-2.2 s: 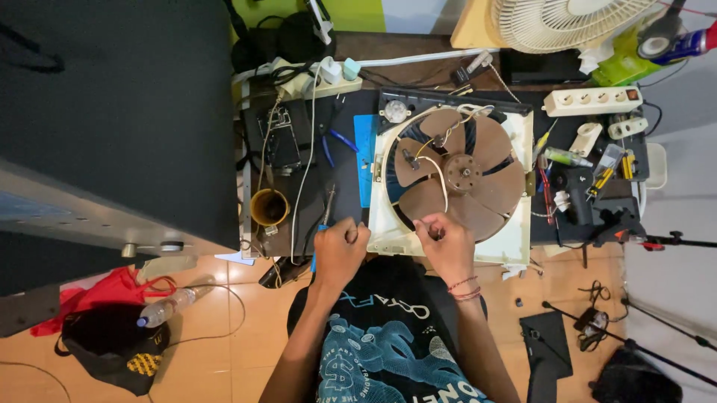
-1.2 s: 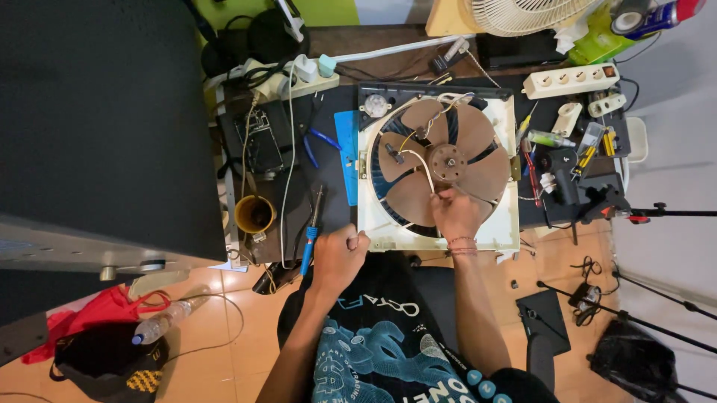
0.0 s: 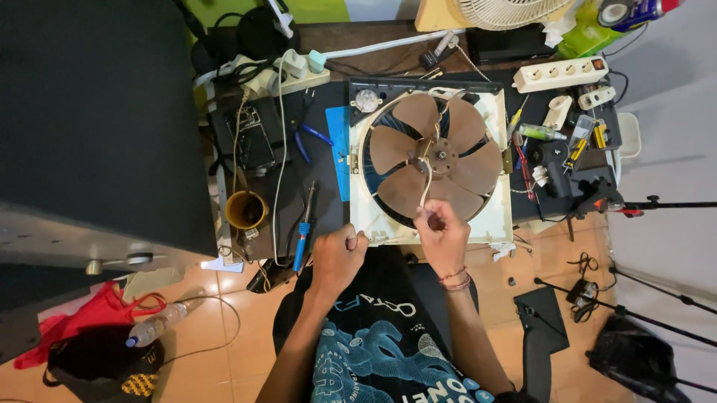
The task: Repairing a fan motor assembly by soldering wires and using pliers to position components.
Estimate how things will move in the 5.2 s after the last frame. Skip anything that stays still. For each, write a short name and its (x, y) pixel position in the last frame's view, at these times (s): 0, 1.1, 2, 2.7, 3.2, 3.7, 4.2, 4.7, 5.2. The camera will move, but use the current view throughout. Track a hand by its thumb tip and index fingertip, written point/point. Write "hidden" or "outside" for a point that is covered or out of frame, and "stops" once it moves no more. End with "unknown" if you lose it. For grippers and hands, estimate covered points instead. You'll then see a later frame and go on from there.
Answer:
white fan power cord: (425, 195) (379, 154) (334, 104) (323, 109) (318, 97) (316, 102) (313, 121) (316, 144) (317, 150)
left hand: (362, 237)/(346, 251) (369, 183)/(369, 176) (325, 121)/(325, 117) (319, 110)/(320, 111) (321, 115)/(315, 98) (326, 132)/(319, 108) (323, 136)/(328, 123) (321, 167)/(324, 158) (306, 170)/(308, 161)
right hand: (422, 211)/(426, 212) (374, 141)/(375, 140) (325, 73)/(326, 73) (310, 77)/(312, 65) (312, 75)/(310, 63) (315, 86)/(313, 75) (325, 101)/(323, 88) (316, 139)/(311, 129) (315, 149)/(313, 140)

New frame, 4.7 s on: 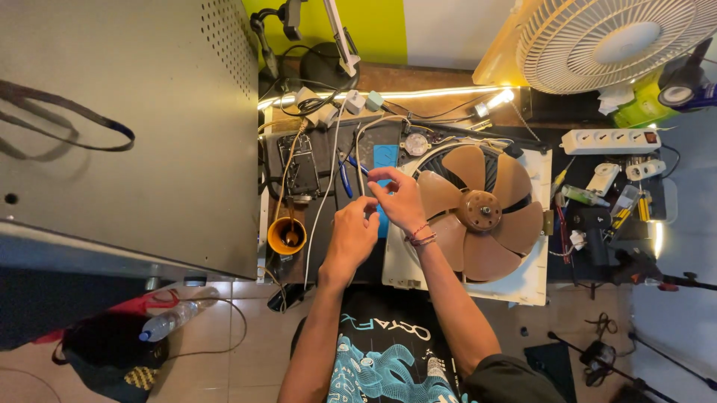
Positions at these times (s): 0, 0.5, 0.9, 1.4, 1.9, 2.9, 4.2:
white fan power cord: (360, 177) (358, 185) (369, 176) (371, 169) (386, 212) stops
left hand: (375, 214)/(377, 204) (362, 217)/(364, 208) (383, 212)/(388, 208) (396, 203)/(396, 194) (347, 167)/(345, 154) (328, 114)/(329, 104) (357, 144)/(358, 129)
right hand: (371, 184)/(368, 174) (371, 195)/(369, 186) (397, 198)/(394, 186) (387, 178)/(383, 166) (330, 116)/(328, 108) (278, 81)/(287, 61) (304, 95)/(302, 76)

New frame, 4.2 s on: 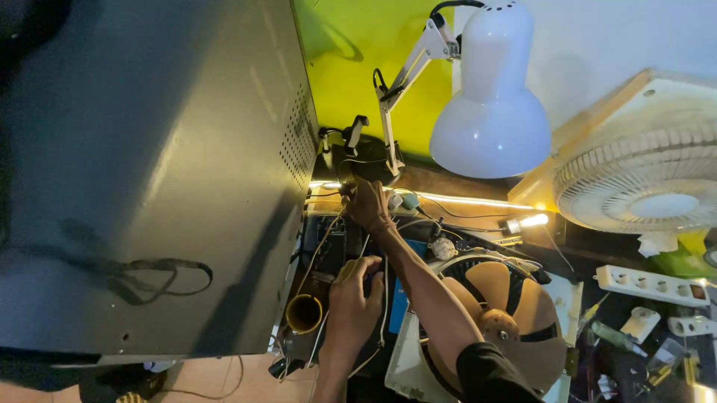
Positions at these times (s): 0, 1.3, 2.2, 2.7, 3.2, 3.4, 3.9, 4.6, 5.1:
left hand: (378, 277)/(382, 261) (388, 297)/(392, 284) (424, 388)/(430, 375) outside/(395, 392) outside/(432, 397) outside/(464, 395) outside outside/(547, 400) (513, 399)/(513, 385)
right hand: (346, 199)/(348, 182) (352, 213)/(353, 198) (438, 360)/(441, 346) (394, 393)/(393, 374) outside/(420, 392) outside/(460, 397) outside/(551, 402) outside/(572, 396) outside/(538, 390)

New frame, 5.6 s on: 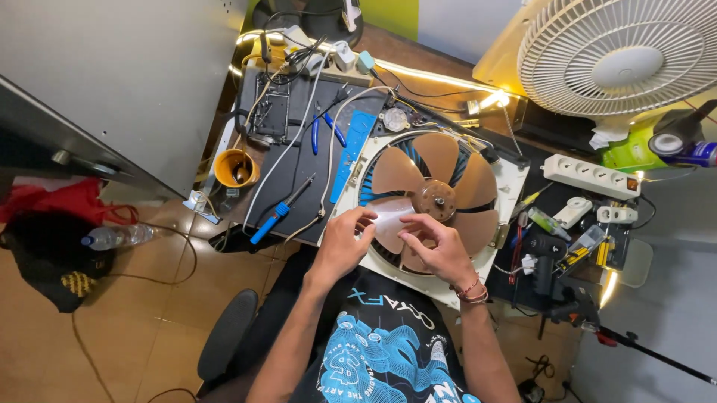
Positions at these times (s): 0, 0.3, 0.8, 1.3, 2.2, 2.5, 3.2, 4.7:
white fan power cord: (328, 174) (328, 174) (328, 174) (328, 174) (328, 174) (328, 174) (331, 153) (376, 114)
left hand: (373, 225)/(376, 217) (320, 216)/(324, 209) (296, 235)/(298, 229) (333, 250)/(333, 251) (298, 217)/(303, 212) (283, 224)/(287, 219) (322, 165)/(322, 181) (375, 107)/(377, 98)
right hand: (405, 236)/(400, 220) (361, 242)/(358, 227) (324, 253)/(320, 236) (360, 263)/(354, 245) (356, 218)/(350, 203) (327, 216)/(326, 198) (387, 171)/(389, 163) (419, 177)/(415, 167)

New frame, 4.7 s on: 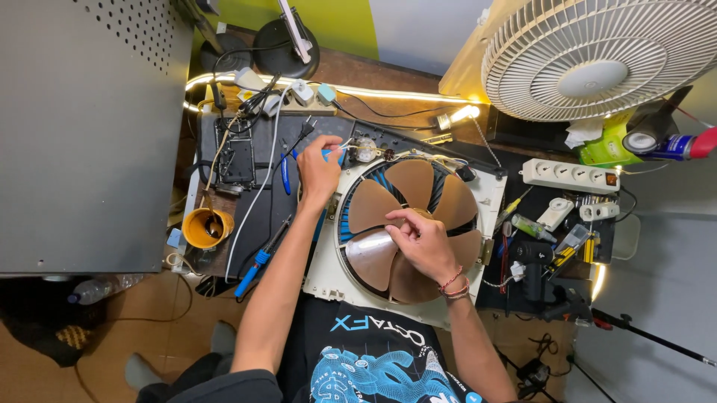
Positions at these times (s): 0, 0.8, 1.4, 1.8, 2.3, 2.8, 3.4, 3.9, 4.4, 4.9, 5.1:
white fan power cord: (345, 147) (291, 206) (292, 210) (292, 208) (295, 199) (294, 199) (297, 209) (291, 231) stops
left hand: (340, 152)/(340, 144) (337, 173)/(342, 169) (338, 174)/(345, 168) (338, 176)/(350, 172) (339, 176)/(348, 172) (346, 176)/(349, 179) (345, 173)/(349, 173) (347, 275)/(351, 270) (330, 256)/(333, 253) (306, 275)/(308, 275) (295, 268)/(301, 271)
right hand: (392, 229)/(387, 219) (355, 221)/(356, 183) (354, 225)/(356, 189) (359, 235)/(356, 207) (369, 242)/(364, 215) (374, 258)/(369, 229) (377, 265)/(373, 236) (374, 276)/(366, 257) (376, 286)/(368, 269) (343, 302)/(335, 284) (331, 319)/(321, 299)

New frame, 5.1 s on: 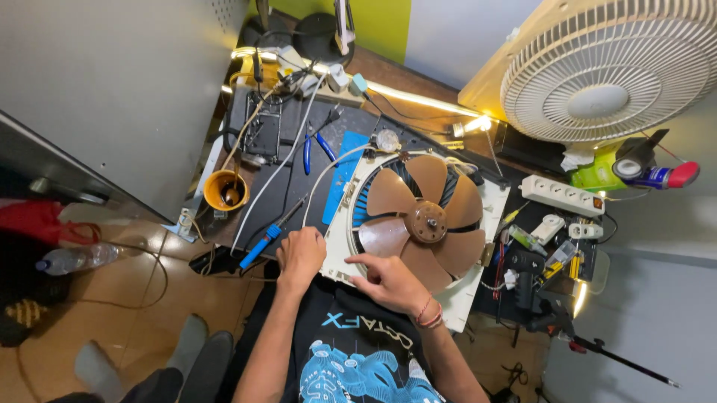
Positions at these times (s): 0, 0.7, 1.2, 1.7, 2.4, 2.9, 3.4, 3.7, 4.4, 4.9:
left hand: (315, 236)/(317, 242) (314, 245)/(316, 225) (394, 194)/(409, 183) (358, 263)/(364, 257) (334, 247)/(338, 237) (346, 254)/(350, 247) (353, 243)/(359, 240) (313, 230)/(318, 227) (294, 222)/(297, 228) (260, 273)/(266, 268)
right hand: (354, 280)/(346, 261) (361, 306)/(352, 288) (382, 289)/(383, 260) (374, 271)/(380, 228) (357, 284)/(351, 258) (356, 289)/(348, 268) (365, 287)/(357, 264) (362, 280)/(354, 258) (335, 266)/(333, 242) (321, 304)/(322, 289)

